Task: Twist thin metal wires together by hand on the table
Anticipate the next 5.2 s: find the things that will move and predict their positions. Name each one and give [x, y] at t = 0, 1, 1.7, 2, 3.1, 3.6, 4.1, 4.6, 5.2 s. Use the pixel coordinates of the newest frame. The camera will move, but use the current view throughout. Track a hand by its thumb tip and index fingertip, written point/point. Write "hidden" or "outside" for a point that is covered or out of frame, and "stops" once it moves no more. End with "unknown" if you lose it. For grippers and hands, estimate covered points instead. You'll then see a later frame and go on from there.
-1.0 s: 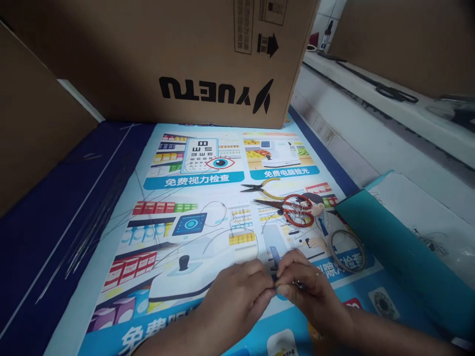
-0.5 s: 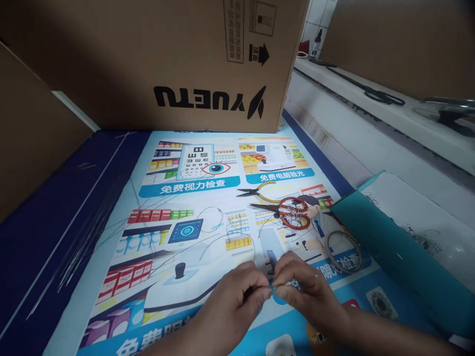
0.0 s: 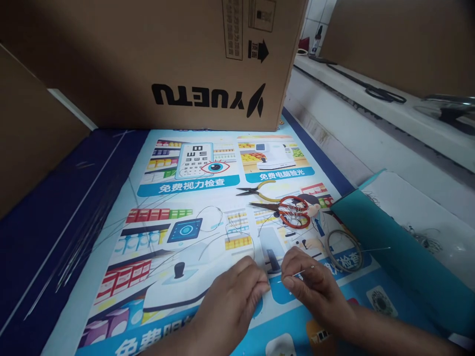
thin metal wires: [275, 279] [275, 276] [273, 277] [273, 279] [273, 282] [275, 277] [271, 276] [271, 289] [271, 297]
left hand: [266, 282]/[265, 293] [268, 276]/[275, 286] [268, 283]/[266, 292] [265, 286]/[263, 297] [270, 283]/[264, 300] [268, 278]/[262, 297] [269, 274]/[267, 293] [271, 284]/[260, 306] [260, 298]/[257, 313]
right hand: [288, 279]/[287, 285] [283, 272]/[283, 281] [280, 277]/[280, 281] [280, 279]/[280, 284] [280, 283]/[281, 291] [284, 278]/[283, 284] [281, 282]/[279, 286] [271, 296]/[274, 294] [278, 299]/[284, 299]

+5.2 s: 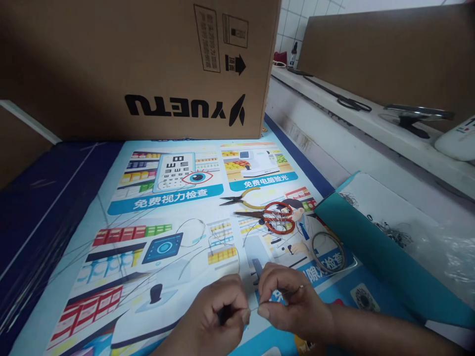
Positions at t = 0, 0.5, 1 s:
thin metal wires: [254, 310] [259, 285] [251, 292]
left hand: [243, 313]/[240, 329] [236, 293]/[224, 309] [245, 296]/[235, 311]
right hand: [260, 311]/[266, 310] [281, 280]/[285, 278] [262, 305]/[255, 289]

